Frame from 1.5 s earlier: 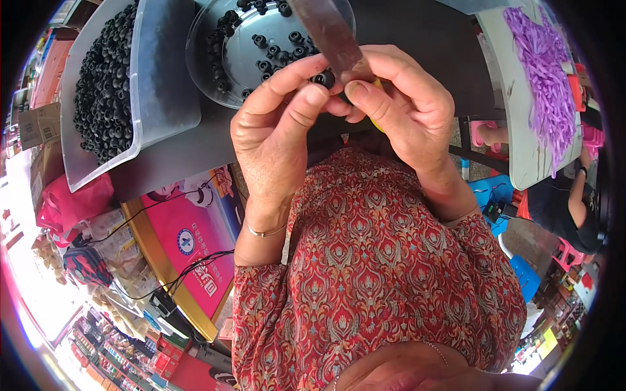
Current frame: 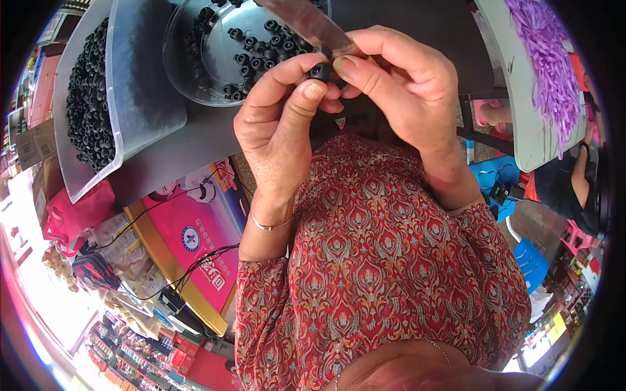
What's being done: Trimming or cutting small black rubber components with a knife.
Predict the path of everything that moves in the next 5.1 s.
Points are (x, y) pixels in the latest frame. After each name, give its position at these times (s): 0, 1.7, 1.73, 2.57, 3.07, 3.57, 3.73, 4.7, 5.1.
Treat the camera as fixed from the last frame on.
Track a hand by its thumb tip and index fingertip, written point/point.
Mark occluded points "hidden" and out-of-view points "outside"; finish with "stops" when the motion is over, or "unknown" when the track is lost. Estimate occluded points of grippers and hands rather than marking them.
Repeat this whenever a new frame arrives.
knife with yellow handle: (335, 43) (334, 61) (335, 60) (351, 64) (347, 73) (360, 61) (373, 58) (385, 69) (390, 72)
small black rubber component: (321, 72) (316, 85) (316, 85) (337, 92) (345, 108) (333, 96) (259, 97) hidden hidden
left hand: (316, 83)/(313, 56) (320, 95)/(328, 75) (319, 94)/(327, 75) (335, 98)/(337, 86) (346, 110)/(349, 101) (336, 103)/(339, 89) (260, 104)/(252, 85) (83, 96)/(72, 99) (254, 0)/outside
right hand: (348, 66)/(335, 51) (356, 81)/(341, 60) (358, 80)/(342, 60) (366, 87)/(351, 69) (362, 94)/(347, 82) (369, 82)/(352, 67) (380, 79)/(361, 62) unknown

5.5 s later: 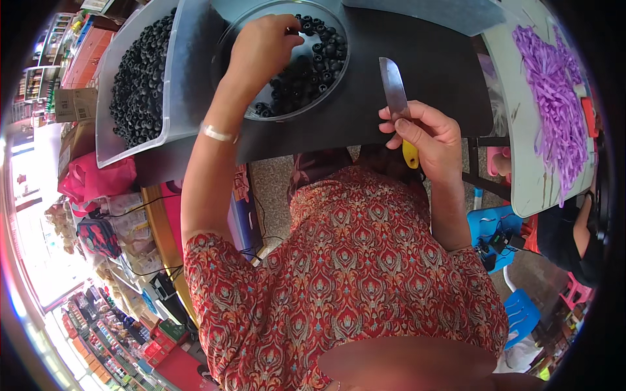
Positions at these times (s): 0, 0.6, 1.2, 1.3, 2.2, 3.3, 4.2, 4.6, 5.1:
knife with yellow handle: (392, 109) (388, 105) (382, 107) (389, 105) (378, 110) (375, 110) (387, 110) (368, 116) (368, 111)
small black rubber component: (292, 32) (342, 93) (350, 105) (350, 108) (359, 118) stops
left hand: (301, 38)/(295, 30) (344, 107)/(348, 80) (353, 118)/(352, 86) (350, 119)/(350, 90) (358, 129)/(357, 102) (359, 133)/(360, 110) (355, 132)/(367, 109) (356, 131)/(357, 107) (357, 130)/(359, 108)

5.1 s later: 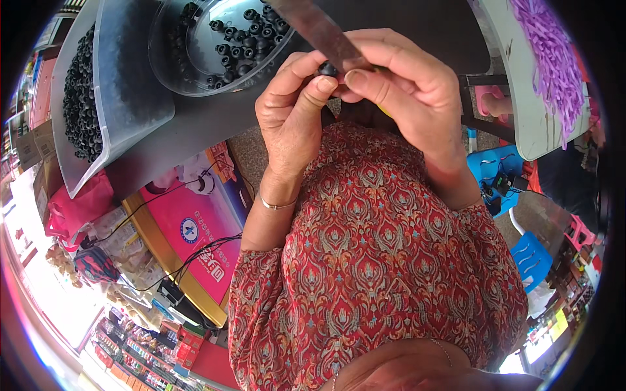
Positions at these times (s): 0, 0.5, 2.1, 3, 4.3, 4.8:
knife with yellow handle: (342, 53) (350, 54) (398, 25) (396, 30) (395, 26) (387, 24)
left hand: (333, 80)/(330, 52) (334, 79)/(332, 54) (158, 53)/(159, 34) (227, 24)/(229, 22) (378, 128)/(390, 113) (375, 118)/(391, 103)
right hand: (357, 69)/(344, 50) (358, 70)/(345, 50) (399, 27)/(384, 8) (393, 27)/(381, 8) (393, 21)/(384, 5) (382, 16)/(372, 7)

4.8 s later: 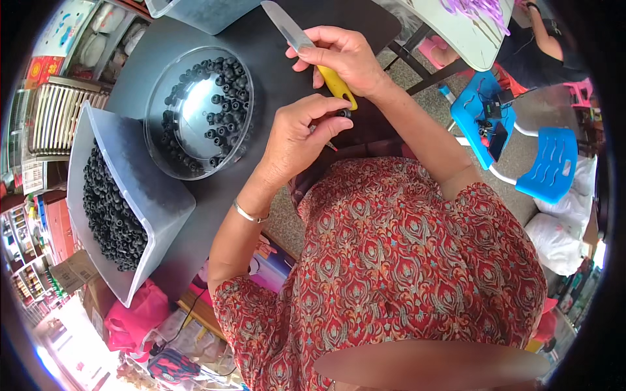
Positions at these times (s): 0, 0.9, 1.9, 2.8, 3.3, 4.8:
knife with yellow handle: (310, 53) (335, 61) (339, 78) (325, 86) (335, 74) (327, 72)
small black rubber component: (344, 113) (323, 96) (321, 95) (320, 100) (325, 99) (315, 90)
left hand: (346, 125)/(350, 107) (325, 108)/(328, 84) (320, 108)/(324, 86) (322, 111)/(323, 91) (327, 113)/(330, 87) (309, 94)/(324, 86)
right hand: (302, 50)/(293, 47) (331, 61)/(317, 53) (345, 92)/(326, 76) (339, 95)/(318, 80) (341, 84)/(323, 73) (341, 83)/(324, 67)

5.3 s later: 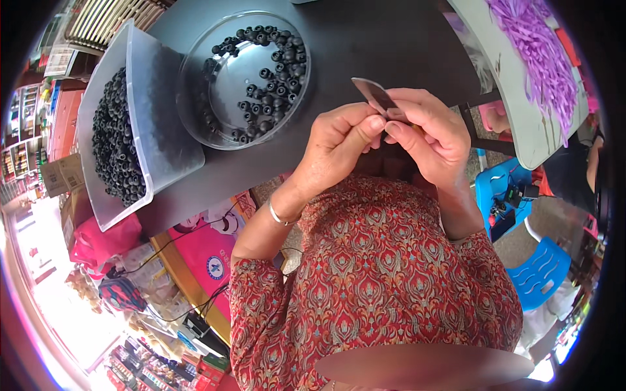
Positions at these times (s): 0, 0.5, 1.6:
knife with yellow handle: (391, 110) (400, 108) (379, 89)
small black rubber component: (385, 121) (385, 110) (368, 98)
left hand: (379, 120)/(389, 127) (375, 110)/(388, 109) (364, 104)/(369, 92)
right hand: (393, 124)/(386, 105) (397, 117)/(388, 94) (384, 102)/(374, 79)

